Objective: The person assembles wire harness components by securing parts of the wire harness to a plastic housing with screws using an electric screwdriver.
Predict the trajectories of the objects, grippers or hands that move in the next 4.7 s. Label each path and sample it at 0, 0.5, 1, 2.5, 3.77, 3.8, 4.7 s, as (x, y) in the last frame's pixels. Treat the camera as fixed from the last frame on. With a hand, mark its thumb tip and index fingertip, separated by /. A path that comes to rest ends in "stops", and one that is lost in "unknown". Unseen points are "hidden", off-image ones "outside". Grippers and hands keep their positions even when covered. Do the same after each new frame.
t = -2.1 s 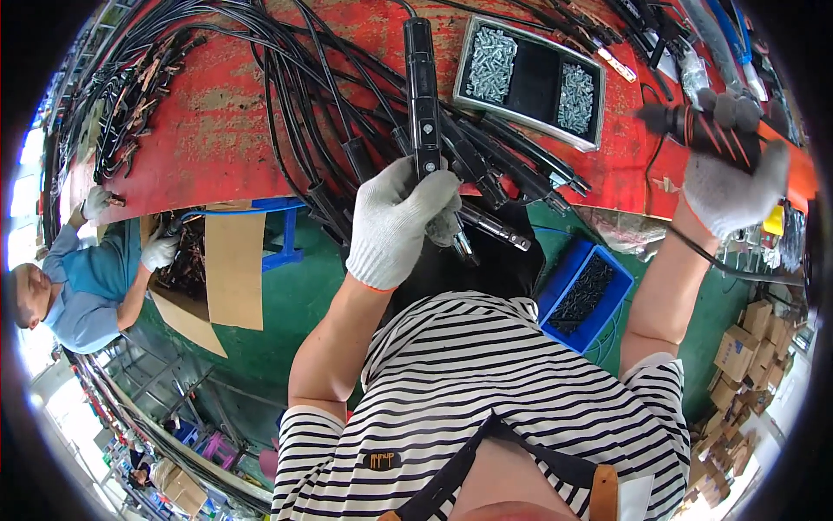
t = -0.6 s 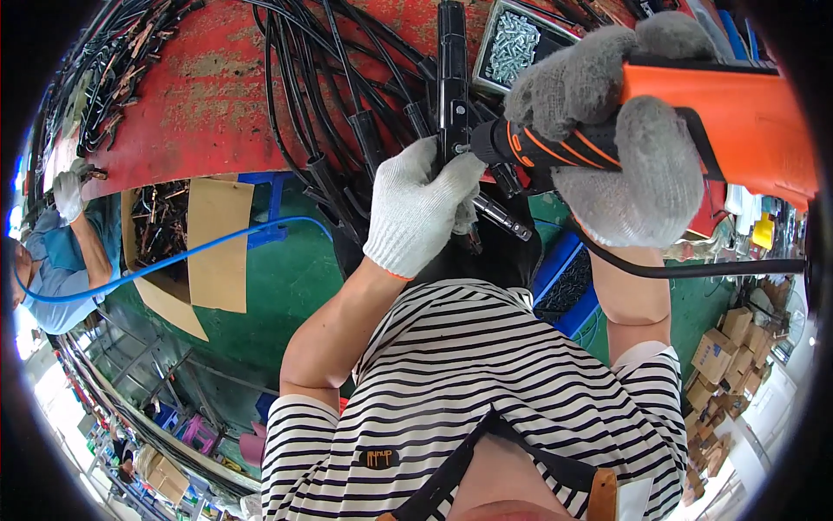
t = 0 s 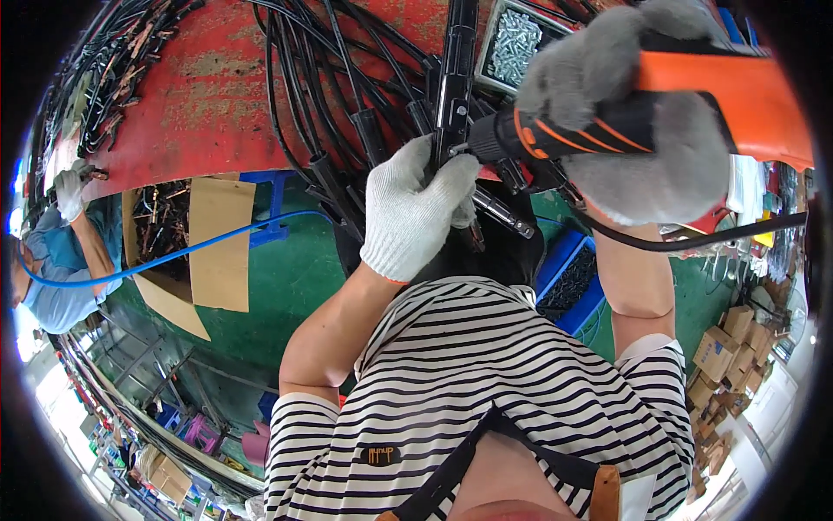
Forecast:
orange and black electric screwdriver: (657, 115) (492, 74) (651, 97) (616, 86) (696, 83) (693, 83) (652, 133)
black plastic housing with cable: (454, 89) (430, 90) (410, 105) (421, 114) (376, 164) (381, 158) (392, 155)
left hand: (467, 161)/(464, 164) (427, 148)/(455, 160) (374, 107)/(434, 127) (395, 109)/(430, 136) (378, 193)/(396, 201) (381, 197)/(397, 206) (387, 184)/(386, 189)
right hand: (725, 162)/(661, 25) (462, 31)/(438, 41) (723, 84)/(664, 8) (654, 40)/outside (713, 58)/(697, 48) (701, 55)/(689, 56) (613, 51)/(614, 47)

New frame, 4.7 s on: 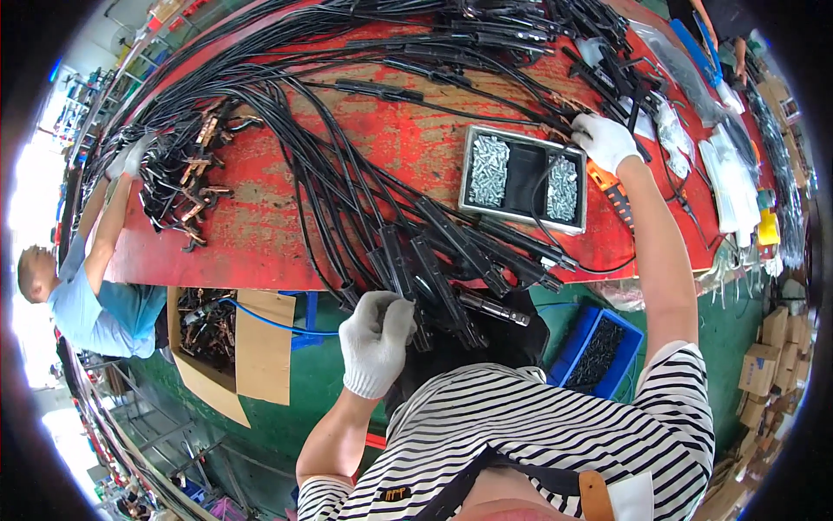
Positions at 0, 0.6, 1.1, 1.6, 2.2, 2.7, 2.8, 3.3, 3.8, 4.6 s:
black plastic housing with copper-tipped cable: (379, 90) (367, 107) (361, 142) (408, 209) (424, 244) (433, 241) (431, 240) (429, 228) (408, 223) (440, 213)
left hand: (398, 303)/(399, 306) (361, 93)/(374, 116) (343, 112)/(364, 125) (388, 169)/(416, 189) (411, 213)/(436, 227) (429, 224)/(453, 223) (427, 226)/(450, 226) (421, 217)/(441, 216) (419, 212)/(413, 214) (439, 298)/(445, 286)
right hand: (576, 135)/(578, 129) (535, 229)/(535, 205) (525, 257)/(500, 240) (495, 261)/(477, 245) (470, 262)/(455, 246) (467, 229)/(455, 216) (464, 230)/(453, 215) (466, 234)/(460, 215) (435, 274)/(434, 240) (443, 268)/(429, 243)

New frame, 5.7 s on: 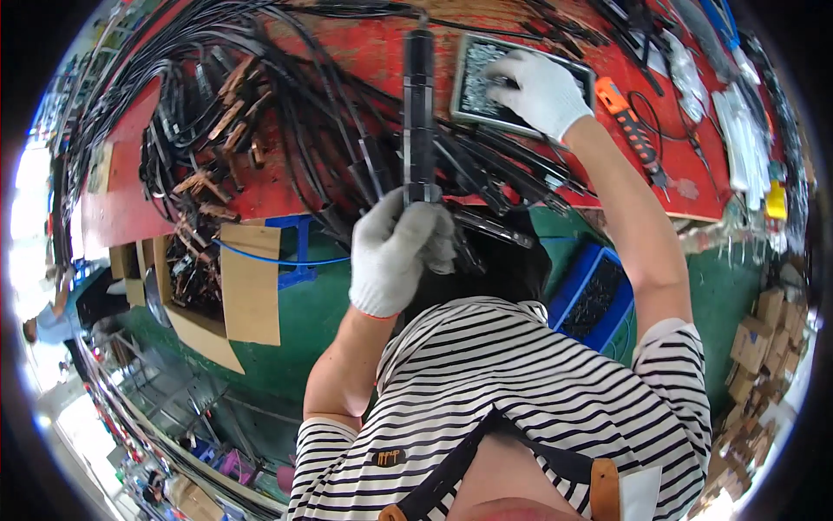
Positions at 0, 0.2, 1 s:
black plastic housing with copper-tipped cable: (419, 124) (442, 113) (434, 116)
left hand: (426, 201)/(440, 197) (444, 198)/(455, 197) (431, 190)/(442, 189)
right hand: (499, 90)/(498, 74) (503, 95)/(502, 84) (498, 98)/(506, 94)

